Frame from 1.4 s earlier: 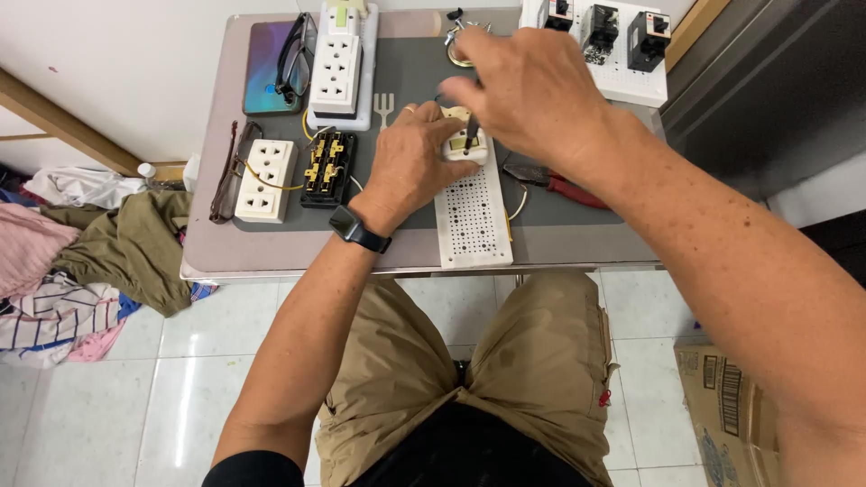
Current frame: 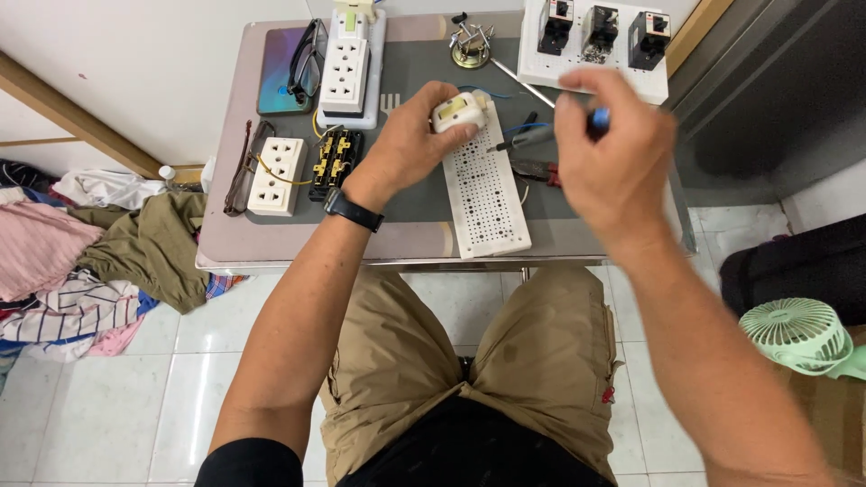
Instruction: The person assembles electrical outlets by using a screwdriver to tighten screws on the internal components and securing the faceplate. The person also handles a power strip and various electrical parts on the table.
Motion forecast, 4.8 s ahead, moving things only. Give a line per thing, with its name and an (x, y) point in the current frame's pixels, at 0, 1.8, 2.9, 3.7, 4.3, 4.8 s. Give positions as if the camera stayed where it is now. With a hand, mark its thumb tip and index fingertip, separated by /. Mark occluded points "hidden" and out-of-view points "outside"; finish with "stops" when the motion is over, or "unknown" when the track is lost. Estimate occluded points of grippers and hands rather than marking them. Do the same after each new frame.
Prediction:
grey precision screwdriver with blue cap: (548, 133) hidden (496, 197) (499, 193) (503, 196) (569, 140)
white switch with green rocker: (457, 112) (373, 144) (358, 143) stops
cream fuse cover: (462, 112) (462, 112) (489, 109) hidden hidden (379, 117)
left hand: (475, 129)/(460, 106) (376, 161)/(386, 119) (494, 118)/(465, 115) (468, 108)/(459, 121) (445, 62)/(445, 68) (466, 134)/(458, 103)
right hand: (568, 95)/(561, 81) (722, 332)/(698, 322) (503, 212)/(498, 203) (506, 211)/(502, 197) (510, 212)/(502, 198) (585, 138)/(603, 116)

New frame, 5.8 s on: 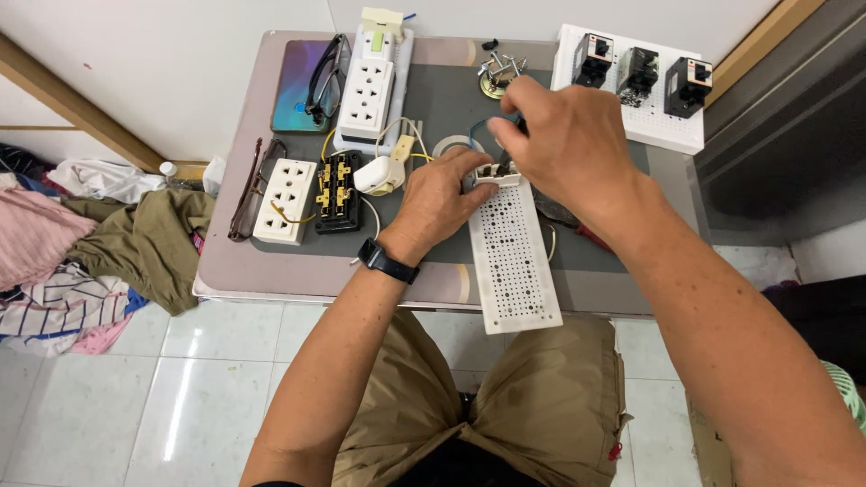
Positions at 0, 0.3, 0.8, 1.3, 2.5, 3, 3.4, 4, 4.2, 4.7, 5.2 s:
right hand: (498, 117)/(516, 115) (503, 130)/(480, 110) (500, 123)/(473, 87) (491, 101)/(490, 89) (511, 106)/(494, 90) (506, 101)/(502, 95) (503, 102)/(494, 94) (500, 104)/(490, 93) (499, 116)/(486, 81) (503, 106)/(492, 86) (495, 124)/(483, 71)

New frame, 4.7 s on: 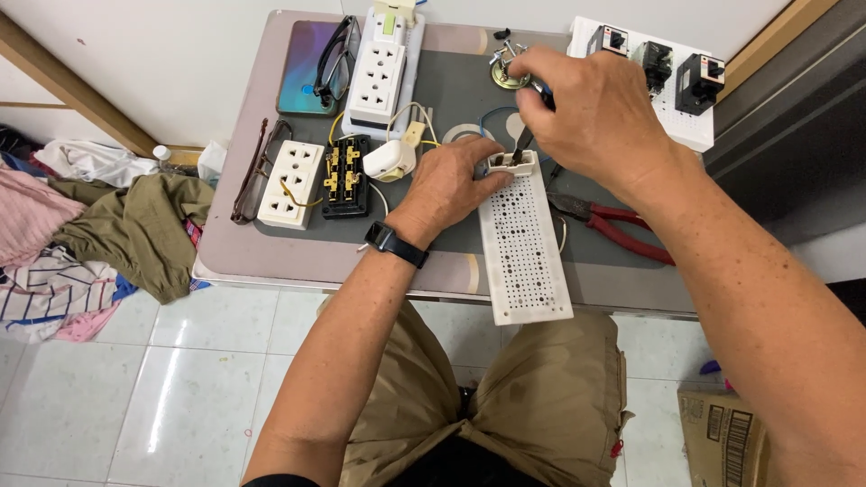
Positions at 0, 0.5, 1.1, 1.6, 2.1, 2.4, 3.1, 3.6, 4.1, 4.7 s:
grey precision screwdriver with blue cap: (526, 133) (528, 130) (547, 128) (531, 225) (531, 233) stops
narrow white perforated mounting board: (524, 242) (524, 242) (527, 242) (534, 243) (545, 247) (549, 238) stops
white fuse holder base with wires: (511, 162) (510, 162) (512, 161) (507, 159) (498, 150) (511, 131) (498, 42) (543, 3) hidden hidden
left hand: (508, 176)/(502, 150) (506, 175)/(500, 151) (508, 175)/(504, 148) (509, 171)/(515, 145) (513, 161)/(509, 139) (526, 145)/(520, 131) (521, 32)/(519, 49) outside/(554, 12) outside outside
right hand: (527, 91)/(516, 71) (519, 109)/(509, 55) (560, 110)/(542, 55) (546, 210)/(555, 174) (541, 218)/(544, 192) (551, 222)/(555, 196) (549, 225)/(545, 213) (551, 220)/(551, 217) (546, 218)/(548, 209) (540, 223)/(547, 212)

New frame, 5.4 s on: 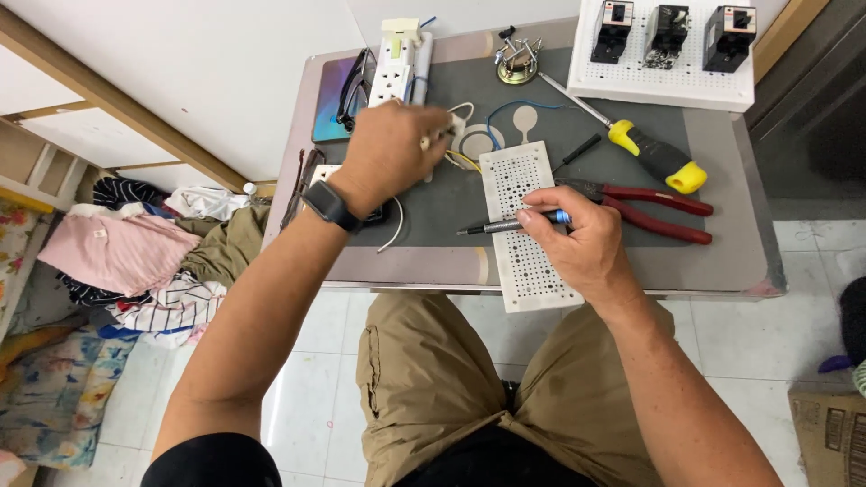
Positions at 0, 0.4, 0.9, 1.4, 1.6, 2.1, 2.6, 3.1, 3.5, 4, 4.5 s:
grey precision screwdriver with blue cap: (511, 225) (559, 201) (641, 203) (639, 208) (638, 209) (624, 210) (619, 213) (601, 219) (606, 218) (605, 217) (617, 215)
narrow white perforated mounting board: (530, 227) (528, 227) (509, 210) (385, 202) (286, 146) (327, 195) (369, 191) stops
white fuse holder base with wires: (448, 129) (461, 139) stops
white power strip board with sockets and switch: (398, 74) (398, 74) (398, 74) (398, 74) (398, 74) (398, 74) (388, 72) (392, 54) (367, 31) (326, 14) (299, 20)
left hand: (441, 140)/(437, 131) (449, 155)/(438, 135) (562, 241)/(523, 188) (403, 261)/(389, 158) (305, 197)/(289, 97) (377, 188)/(330, 167) (388, 98)/(365, 97) (395, 77)/(363, 43) (363, 31)/(338, 20) (313, 26)/(344, 17) (284, 4)/outside
right hand: (523, 213)/(525, 201) (598, 184)/(590, 173) (697, 182)/(683, 188) (691, 191)/(676, 192) (686, 191)/(675, 193) (672, 189)/(663, 193) (662, 188)/(655, 190) (644, 191)/(634, 193) (646, 190)/(634, 192) (646, 188)/(636, 191) (665, 188)/(653, 188)

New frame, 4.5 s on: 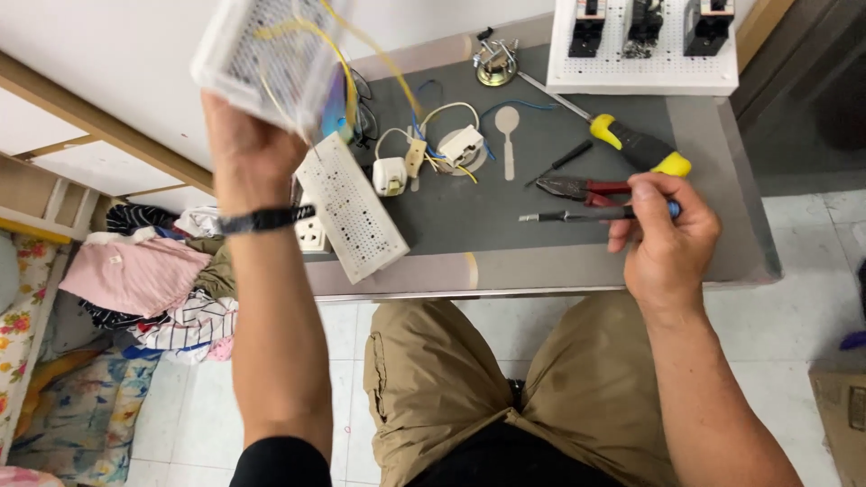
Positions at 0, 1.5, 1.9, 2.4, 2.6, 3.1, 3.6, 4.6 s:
grey precision screwdriver with blue cap: (599, 214) (615, 156) (621, 160) (612, 166) (616, 167) (650, 155) (786, 118) (768, 128)
narrow white perforated mounting board: (350, 208) (350, 208) (350, 208) (319, 186) (336, 111) (436, 77) (416, 78) (416, 78)
white power strip board with sockets and switch: (268, 51) (497, 198) stops
white board with three black circuit breakers: (643, 41) (643, 41) (643, 41) (643, 41) (643, 41) (643, 41) (643, 41) (652, 17)
loose yellow wire: (386, 61) (431, 215) stops
left hand: (250, 40)/(288, 23) (423, 107)/(400, 102) (384, 128)/(340, 106) (354, 188)/(300, 149) (356, 97)/(333, 52) (457, 69)/(443, 65) (591, 46)/outside (601, 30)/outside
right hand: (644, 184)/(633, 184) (643, 159)/(646, 137) (652, 164)/(656, 141) (644, 167)/(649, 145) (647, 168)/(652, 147) (684, 161)/(686, 142) (787, 153)/(825, 130) (794, 146)/(802, 129)

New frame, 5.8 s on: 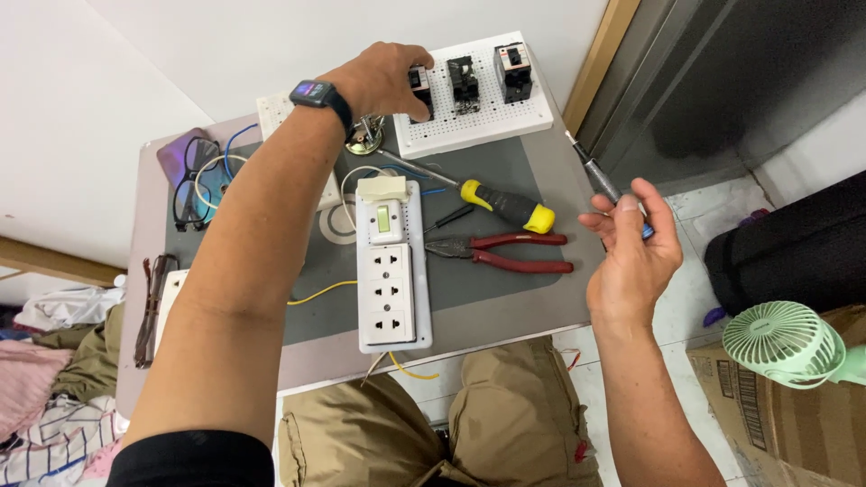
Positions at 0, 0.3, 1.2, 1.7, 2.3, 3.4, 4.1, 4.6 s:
grey precision screwdriver with blue cap: (606, 185) (606, 180) (398, 284) (407, 286) (376, 295) (372, 302) (356, 309) (343, 306)
loose yellow wire: (321, 291) (321, 291) (330, 293) (335, 302) (286, 356) stops
right hand: (628, 201)/(633, 181) (625, 201)/(627, 193) (405, 264)/(416, 220) (404, 263)/(412, 225) (369, 276)/(366, 245) (361, 283)/(351, 265) (344, 270)/(336, 256) (326, 245)/(312, 258)

